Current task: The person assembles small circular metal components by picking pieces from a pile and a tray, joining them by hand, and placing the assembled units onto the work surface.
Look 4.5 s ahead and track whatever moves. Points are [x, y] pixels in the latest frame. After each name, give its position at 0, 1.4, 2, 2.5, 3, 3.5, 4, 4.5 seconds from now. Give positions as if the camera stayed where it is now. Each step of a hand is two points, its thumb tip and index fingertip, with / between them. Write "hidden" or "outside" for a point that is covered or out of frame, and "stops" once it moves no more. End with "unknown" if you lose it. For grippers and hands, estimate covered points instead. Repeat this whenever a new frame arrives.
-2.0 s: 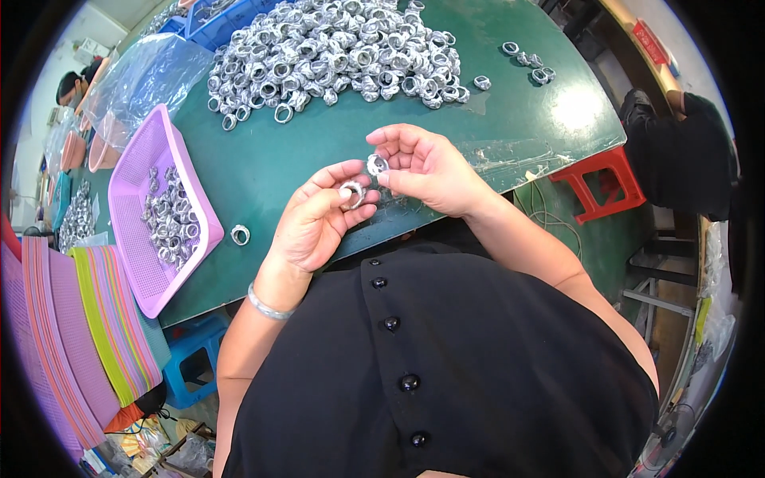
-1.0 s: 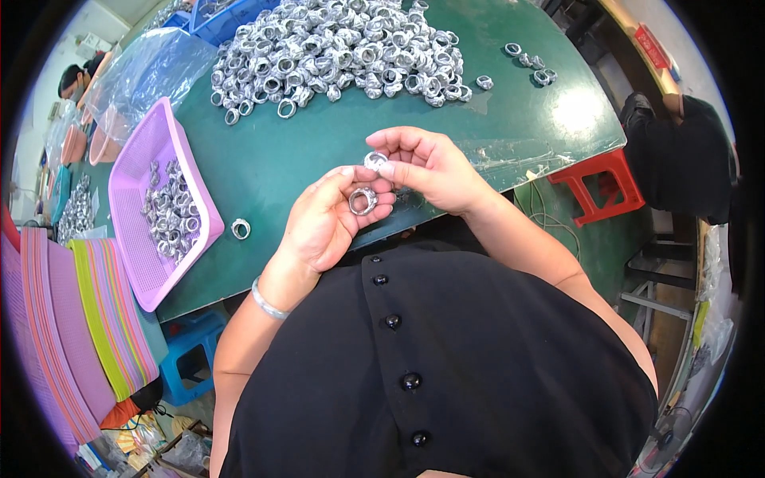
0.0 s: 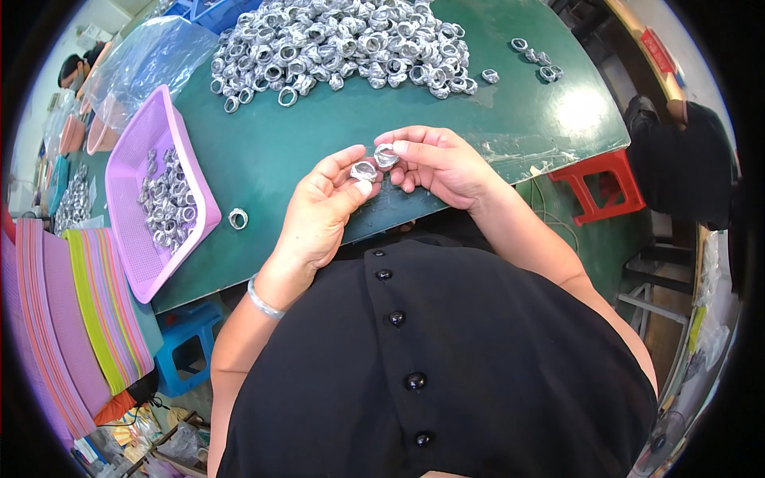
silver metal ring case: [363, 172] [306, 183] [274, 185] hidden hidden hidden hidden hidden
silver metal ring case: [386, 157] [305, 150] [265, 158] hidden hidden hidden hidden hidden
silver metal ring case: hidden hidden hidden hidden hidden [345, 118] [342, 135] [334, 142]
silver metal ring case: hidden hidden hidden hidden hidden [373, 104] [367, 126] [373, 130]
left hand: [370, 181]/[365, 150] [287, 159]/[307, 131] [250, 169]/[265, 135] [225, 131]/[210, 110] [354, 66]/[343, 57] [331, 97]/[347, 100] [340, 144]/[344, 114] [316, 129]/[349, 134]
right hand: [399, 145]/[380, 143] [378, 162]/[366, 141] [384, 165]/[376, 152] [384, 70]/[385, 49] [377, 61]/[377, 38] [378, 120]/[370, 77] [374, 145]/[363, 112] [389, 118]/[361, 126]

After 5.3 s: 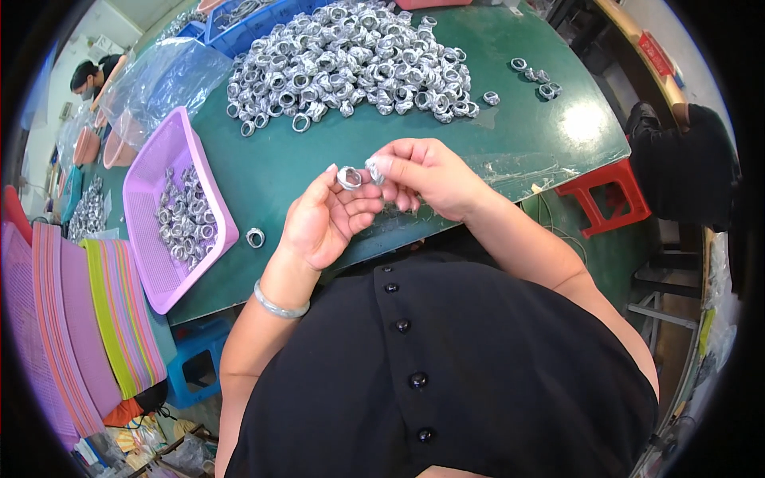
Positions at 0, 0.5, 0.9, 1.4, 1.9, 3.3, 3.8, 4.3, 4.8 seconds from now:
silver metal ring case: hidden hidden hidden [340, 132] [336, 175] [347, 199] [350, 191] stops
silver metal ring case: hidden hidden hidden [376, 128] [368, 164] [373, 189] [369, 188] [370, 191] [376, 188]
left hand: [332, 165]/[370, 175] [165, 174]/[163, 160] [340, 133]/[326, 120] [342, 135]/[342, 137] [337, 180]/[337, 174] [357, 216]/[338, 169] [353, 208]/[352, 170] [348, 200]/[351, 172] [330, 185]/[357, 185]
right hand: [381, 163]/[370, 171] [391, 110]/[392, 94] [382, 118]/[378, 101] [383, 139]/[385, 128] [378, 175]/[368, 165] [380, 201]/[364, 174] [375, 195]/[362, 176] [378, 199]/[362, 179] [388, 175]/[369, 185]

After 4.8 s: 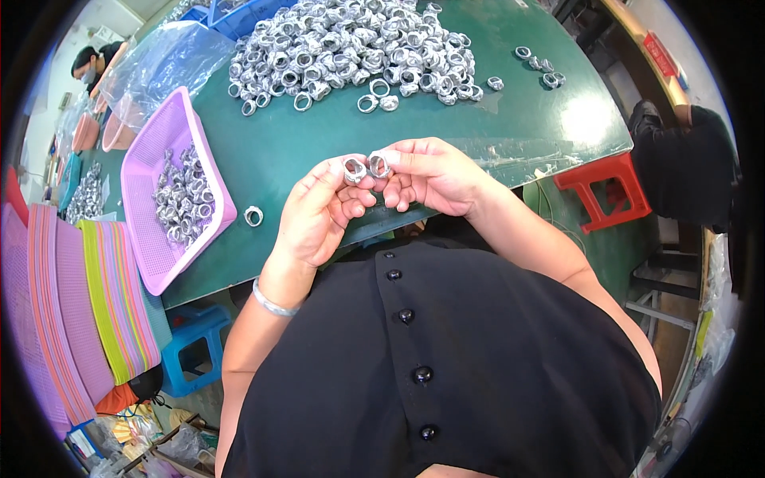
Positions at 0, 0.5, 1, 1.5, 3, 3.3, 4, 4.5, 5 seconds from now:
silver metal ring case: [253, 216] [253, 216] [253, 216] [253, 216] [253, 216] [265, 215] [296, 212] [330, 201] [330, 201]
left hand: [333, 161]/[360, 161] [332, 160]/[359, 172] [341, 160]/[366, 171] [347, 160]/[363, 168] [269, 220]/[247, 200] [272, 212]/[262, 206] [309, 220]/[296, 204] [341, 212]/[324, 187] [341, 213]/[328, 191]
right hand: [392, 152]/[372, 162] [390, 138]/[381, 172] [393, 132]/[380, 173] [393, 136]/[378, 173] [417, 163]/[406, 152] [412, 175]/[405, 160] [359, 211]/[346, 192] [345, 196]/[331, 193] [345, 194]/[334, 199]

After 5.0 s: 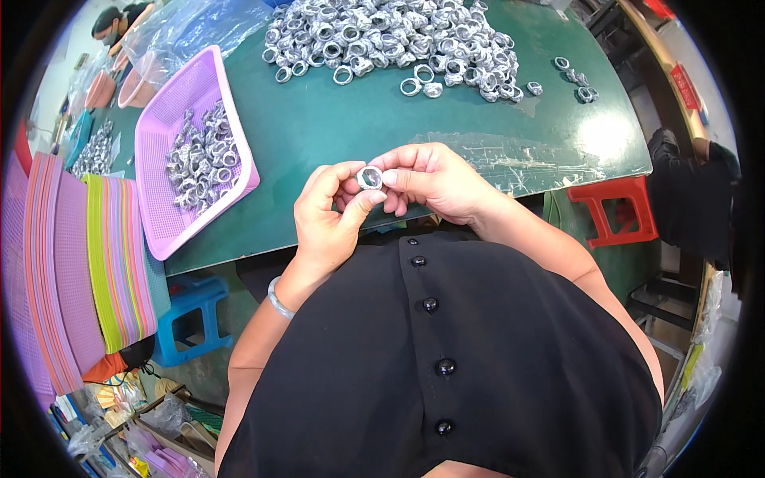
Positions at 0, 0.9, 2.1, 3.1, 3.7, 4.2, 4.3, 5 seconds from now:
silver metal ring case: [369, 178] [371, 180] [371, 176] [352, 173] [317, 180] [311, 178] [312, 181] [315, 174]
left hand: [374, 193]/[363, 169] [369, 193]/[366, 161] [372, 192]/[364, 158] [342, 186]/[339, 161] [306, 199]/[298, 174] [306, 195]/[289, 179] [305, 198]/[290, 184] [306, 193]/[294, 177]
right hand: [383, 174]/[369, 178] [388, 173]/[374, 169] [388, 188]/[386, 174] [447, 142]/[447, 125] [585, 21]/[583, 20] outside outside outside

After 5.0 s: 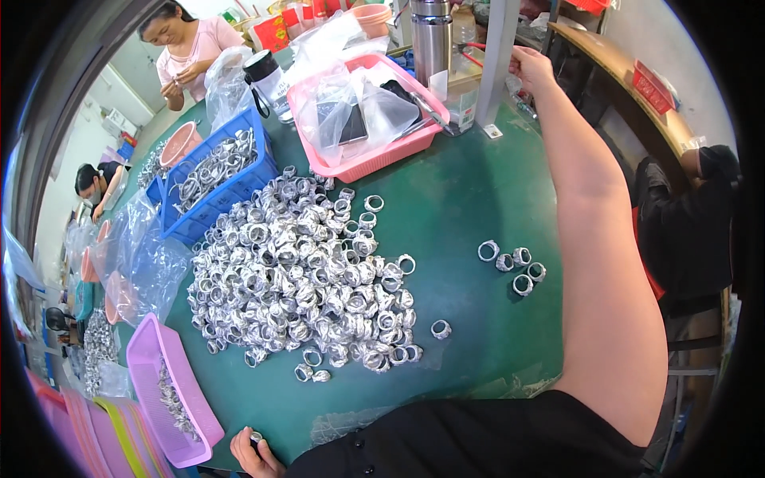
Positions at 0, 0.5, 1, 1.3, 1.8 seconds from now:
silver metal ring case: [256, 437] [256, 433] [254, 431] [272, 444] [384, 393]
red-handled cutting pliers: [475, 54] [595, 115] [374, 440] [379, 416] [387, 417]
left hand: [259, 440]/[246, 430] [260, 438]/[247, 426] [258, 436]/[246, 425] [274, 447]/[265, 436] [384, 401]/[385, 390]
right hand: [509, 47]/[507, 48] [622, 83]/[617, 86] [436, 446]/[437, 446] [440, 443]/[446, 436] [421, 434]/[410, 440]

